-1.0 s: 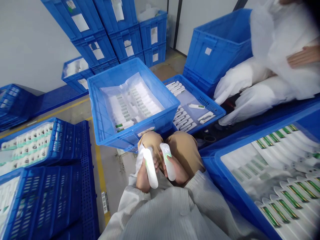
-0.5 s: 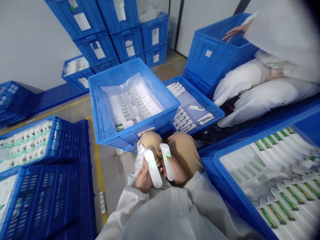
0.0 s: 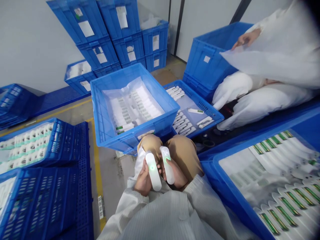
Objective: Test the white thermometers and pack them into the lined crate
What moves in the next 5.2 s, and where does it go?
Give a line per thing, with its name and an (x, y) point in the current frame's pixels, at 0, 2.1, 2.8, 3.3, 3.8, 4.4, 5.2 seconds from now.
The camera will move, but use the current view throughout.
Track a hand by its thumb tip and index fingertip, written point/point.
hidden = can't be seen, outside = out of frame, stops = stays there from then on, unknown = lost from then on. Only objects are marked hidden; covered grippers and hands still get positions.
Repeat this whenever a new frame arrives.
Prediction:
white thermometer: (154, 171) (162, 169) (159, 168) stops
left hand: (148, 163)/(151, 157) (153, 162)/(147, 150) (159, 166)/(148, 151) (158, 163)/(148, 151) stops
right hand: (165, 159)/(159, 156) (165, 175)/(162, 165) (162, 172)/(159, 165) (162, 171)/(159, 167) stops

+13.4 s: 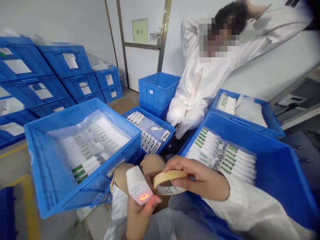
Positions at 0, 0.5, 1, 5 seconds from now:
white thermometer: (140, 189) (138, 191) (108, 211) hidden
roll of masking tape: (170, 183) (160, 184) (154, 194) hidden
left hand: (157, 193)/(153, 188) (141, 180)/(142, 183) (135, 218)/(126, 211) unknown
right hand: (173, 179)/(165, 171) (176, 194)/(170, 170) (179, 182)/(178, 185) (169, 148)/(170, 149)

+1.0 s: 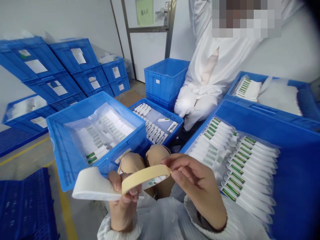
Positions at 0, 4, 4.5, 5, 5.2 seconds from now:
white thermometer: (102, 189) hidden (137, 160) (136, 164) (136, 167)
right hand: (171, 169)/(170, 171) (176, 139)/(177, 140) (173, 133)/(175, 134) (142, 161)/(141, 162) (144, 175)/(147, 175)

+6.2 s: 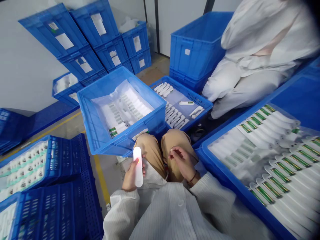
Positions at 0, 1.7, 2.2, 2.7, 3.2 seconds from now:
white thermometer: (138, 167) (144, 157) (152, 181) (152, 179) (153, 176)
left hand: (141, 157)/(143, 156) (145, 157)/(146, 147) (148, 175)/(160, 163) (149, 182)/(153, 153) (152, 185)/(150, 153)
right hand: (171, 150)/(172, 151) (157, 172)/(157, 176) (173, 159)/(164, 155) (168, 167)/(167, 168) (169, 166)/(169, 166)

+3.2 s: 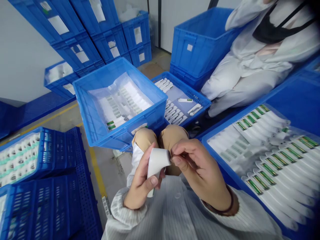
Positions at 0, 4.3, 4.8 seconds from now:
white thermometer: (157, 167) (190, 106) (190, 106)
right hand: (174, 156)/(174, 156) (262, 133)/(264, 134) outside

